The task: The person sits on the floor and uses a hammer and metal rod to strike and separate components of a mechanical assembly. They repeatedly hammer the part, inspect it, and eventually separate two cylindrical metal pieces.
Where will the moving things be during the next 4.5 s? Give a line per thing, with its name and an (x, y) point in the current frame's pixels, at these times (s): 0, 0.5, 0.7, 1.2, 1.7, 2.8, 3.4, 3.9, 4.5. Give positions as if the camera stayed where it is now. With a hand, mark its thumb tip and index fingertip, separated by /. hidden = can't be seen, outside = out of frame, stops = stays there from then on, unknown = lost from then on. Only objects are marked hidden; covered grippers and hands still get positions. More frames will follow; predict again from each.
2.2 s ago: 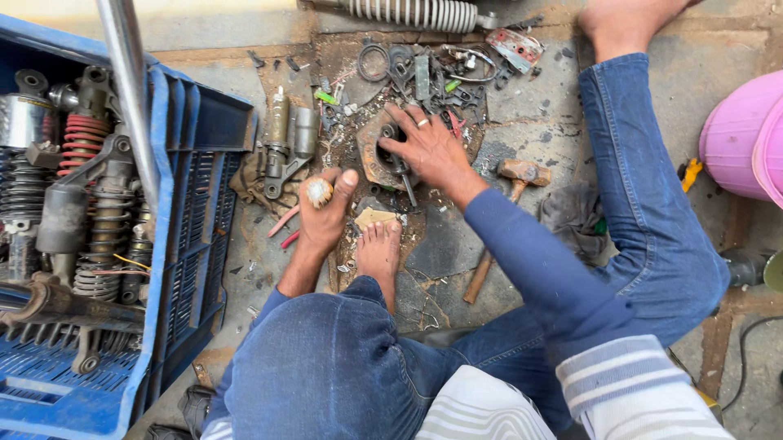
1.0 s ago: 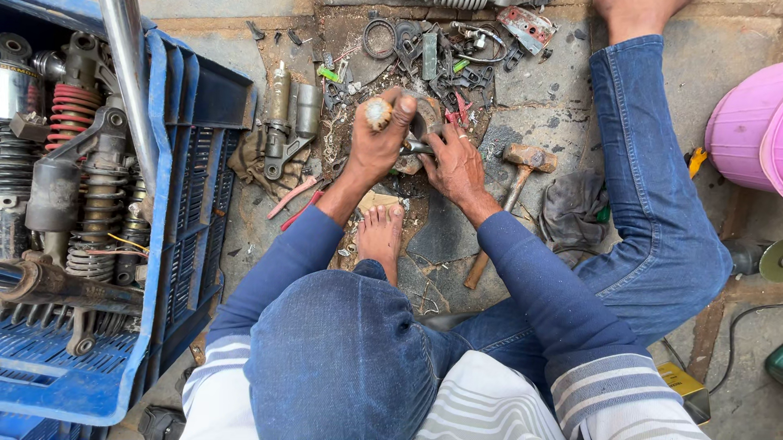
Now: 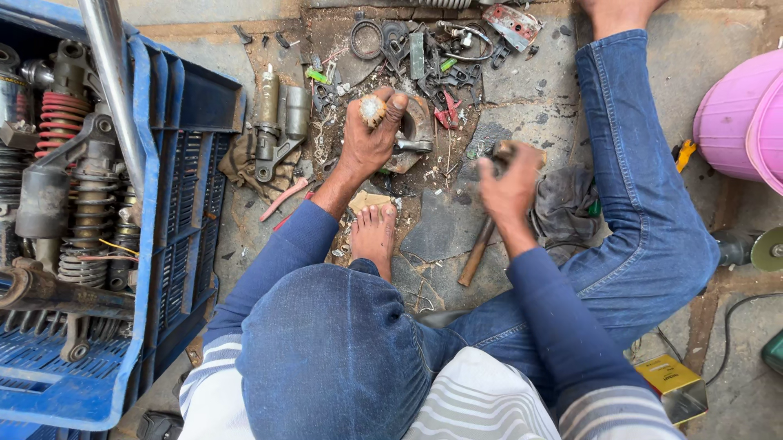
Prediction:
wooden-handled hammer: (492, 220) (494, 201) (491, 194) (370, 261) (340, 221) (473, 220) (464, 229) (460, 227) (456, 228)
steel chisel rod with mushroomed head: (373, 114) (357, 126) (351, 126) (322, 151) (241, 152) (322, 220) (275, 198) (281, 169) (281, 149)
left hand: (405, 96)/(396, 119) (385, 111)/(385, 133) (378, 110)/(378, 112) (353, 139)/(333, 155) (275, 118)/(264, 136) (353, 210)/(349, 199) (305, 196)/(303, 189) (299, 167)/(291, 174) (313, 137)/(321, 158)
right hand: (484, 156)/(510, 139) (472, 198)/(485, 196) (471, 183)/(475, 185) (377, 276)/(392, 239) (377, 208)/(380, 192) (457, 202)/(466, 209) (449, 208)/(457, 214) (442, 207)/(452, 213) (440, 208)/(450, 215)

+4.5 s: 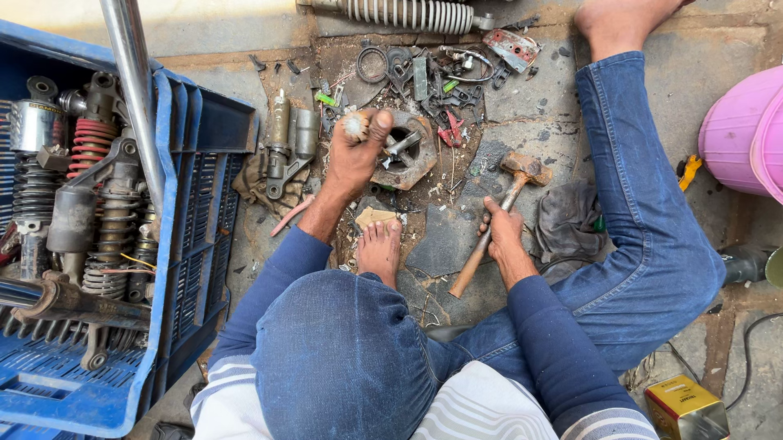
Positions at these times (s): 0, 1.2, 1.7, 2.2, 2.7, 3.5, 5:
wooden-handled hammer: (503, 209) (493, 202) (346, 255) (497, 266) (491, 246) (485, 240) (497, 242)
steel chisel rod with mushroomed head: (355, 131) (348, 145) (342, 164) (339, 153) (347, 166) (332, 201) (350, 130)
left hand: (387, 118)/(387, 140) (372, 133)/(369, 159) (359, 160)/(361, 162) (352, 152)/(350, 154) (364, 162)/(360, 165) (353, 199)/(343, 199) (382, 118)/(386, 138)
right hand: (483, 192)/(492, 199) (468, 213)/(478, 209) (351, 272)/(324, 228) (352, 272)/(352, 201) (458, 346)/(538, 253) (478, 233)/(482, 212) (493, 234)/(495, 213)

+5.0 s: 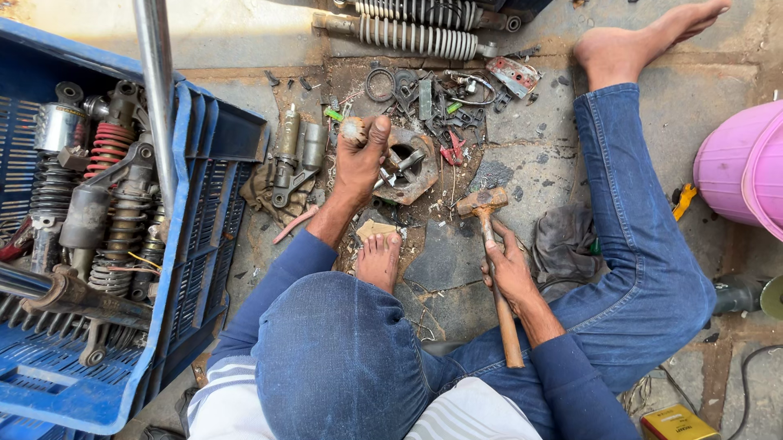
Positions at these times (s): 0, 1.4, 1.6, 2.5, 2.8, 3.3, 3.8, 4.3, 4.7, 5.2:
wooden-handled hammer: (492, 251) (461, 229) (399, 239) (409, 237) (622, 307) (508, 241) (506, 235) (584, 235) (449, 217) (531, 226)
steel chisel rod with mushroomed head: (354, 134) (371, 169) (369, 171) (362, 178) (384, 176) (371, 160) (373, 157) (398, 158) (396, 154) (411, 138)
left hand: (385, 124)/(387, 145) (398, 153)/(391, 174) (395, 174)/(396, 172) (375, 177)/(370, 176) (397, 170)/(391, 179) (395, 161)/(387, 172) (398, 156)/(389, 169) (416, 164)/(407, 169) (412, 164)/(414, 158) (420, 152)/(415, 158)
right hand: (487, 243)/(490, 223) (458, 250)/(471, 200) (404, 268)/(405, 220) (421, 264)/(421, 232) (528, 322)/(488, 286) (505, 271)/(524, 215) (504, 273)/(522, 220) (565, 322)/(597, 244) (446, 231)/(456, 183) (529, 263)/(554, 206)

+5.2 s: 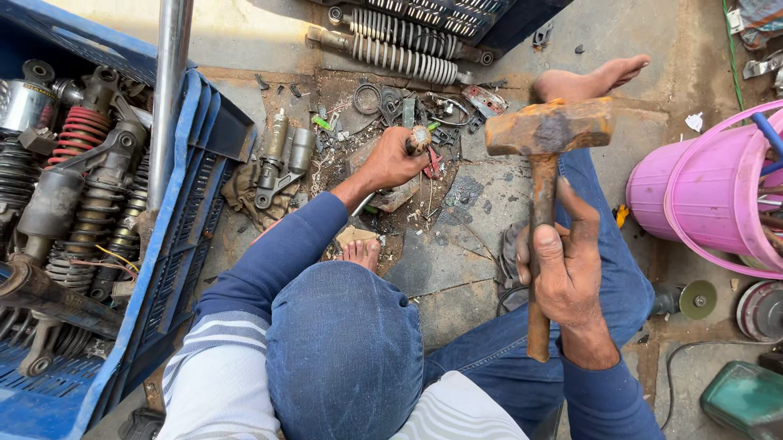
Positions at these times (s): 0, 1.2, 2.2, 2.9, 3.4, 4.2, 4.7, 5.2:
wooden-handled hammer: (543, 202) (517, 222) (608, 179) (485, 212) (538, 195) (520, 242) (525, 240) (532, 241)
steel chisel rod with mushroomed head: (417, 141) (418, 148) (422, 158) (429, 156) (433, 152) (379, 196) (348, 221) (375, 210)
left hand: (424, 154)/(419, 158) (431, 162)/(423, 167) (436, 170)/(437, 169) (442, 173)/(435, 168) (446, 163)/(435, 168) (463, 184)/(458, 168) (381, 218)/(366, 208) (392, 210)/(387, 218)
right hand: (542, 231)/(561, 186) (522, 250)/(531, 210) (547, 220)/(592, 174) (483, 232)/(493, 195) (507, 217)/(513, 188) (494, 251)/(497, 214) (490, 244)/(495, 242) (492, 245)/(495, 246)

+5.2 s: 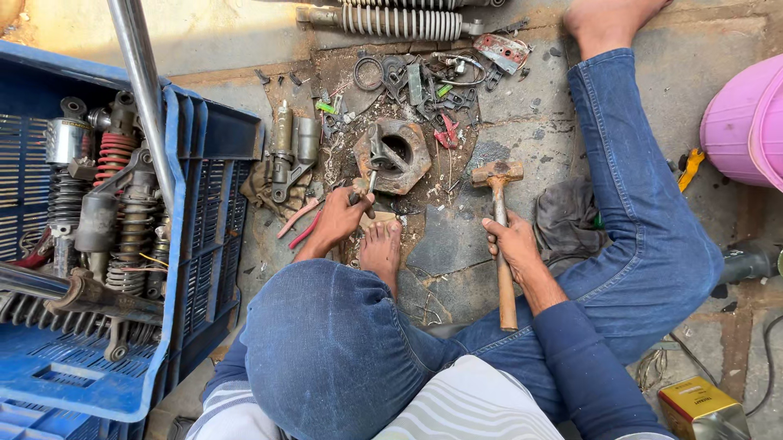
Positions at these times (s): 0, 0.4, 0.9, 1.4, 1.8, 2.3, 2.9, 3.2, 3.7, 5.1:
wooden-handled hammer: (502, 222) (496, 229) (492, 235) (464, 238) stops
steel chisel rod with mushroomed head: (355, 199) (357, 206) (357, 223) (362, 229) (374, 232) (340, 223) (355, 209) (343, 205) (332, 205) (421, 226)
metal shock absorber end mount: (377, 149) (377, 149) (387, 176) (394, 182) (387, 183) (377, 224) (380, 184) (371, 175) (356, 181) (486, 215)
short steel rod with collar: (372, 181) (372, 181) (385, 207) (391, 216) (403, 211) (415, 225) (411, 176) (427, 164) (450, 179) (451, 60)
left hand: (371, 198)/(369, 205) (376, 209)/(374, 219) (376, 231)/(374, 235) (381, 238)/(373, 235) (391, 243)/(380, 234) (356, 236)/(353, 218) (375, 200)/(372, 209) (367, 199)/(376, 197) (357, 199)/(372, 197) (457, 246)/(465, 226)
right hand: (484, 222)/(490, 223) (476, 227)/(482, 230) (465, 232)/(489, 205) (399, 213)/(403, 202) (387, 217)/(383, 221) (407, 234)/(404, 233) (409, 177)/(403, 173) (416, 178)/(411, 173) (440, 178)/(433, 174) (482, 270)/(492, 224)

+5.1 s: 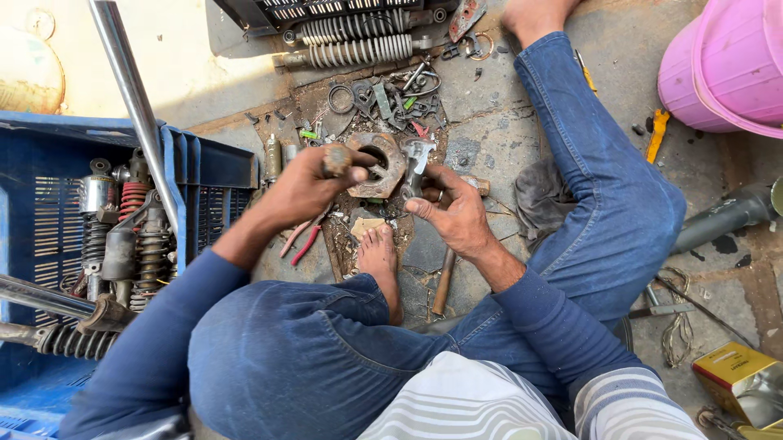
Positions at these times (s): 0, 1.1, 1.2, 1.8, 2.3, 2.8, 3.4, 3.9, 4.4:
steel chisel rod with mushroomed head: (334, 164) (368, 140) (358, 144) (260, 157) (270, 185) (256, 186) (258, 183) (257, 178) (256, 174)
metal shock absorber end mount: (416, 166) (429, 170) (416, 170) (371, 162) (334, 146) (325, 156) (330, 157) stops
left hand: (367, 175)/(377, 162) (398, 164)/(387, 172) (389, 169)/(381, 168) (291, 150)/(300, 151) (294, 177)/(299, 177) (279, 175)/(287, 176) (281, 171)/(288, 173) (281, 166)/(288, 167) (280, 162)/(287, 163)
right hand: (409, 206)/(418, 170) (422, 200)/(434, 157) (409, 193)/(422, 155) (375, 174)/(378, 153) (344, 134)/(352, 130) (344, 156)/(331, 137) (344, 158)/(333, 133) (343, 160)/(339, 142) (346, 163)/(341, 140)

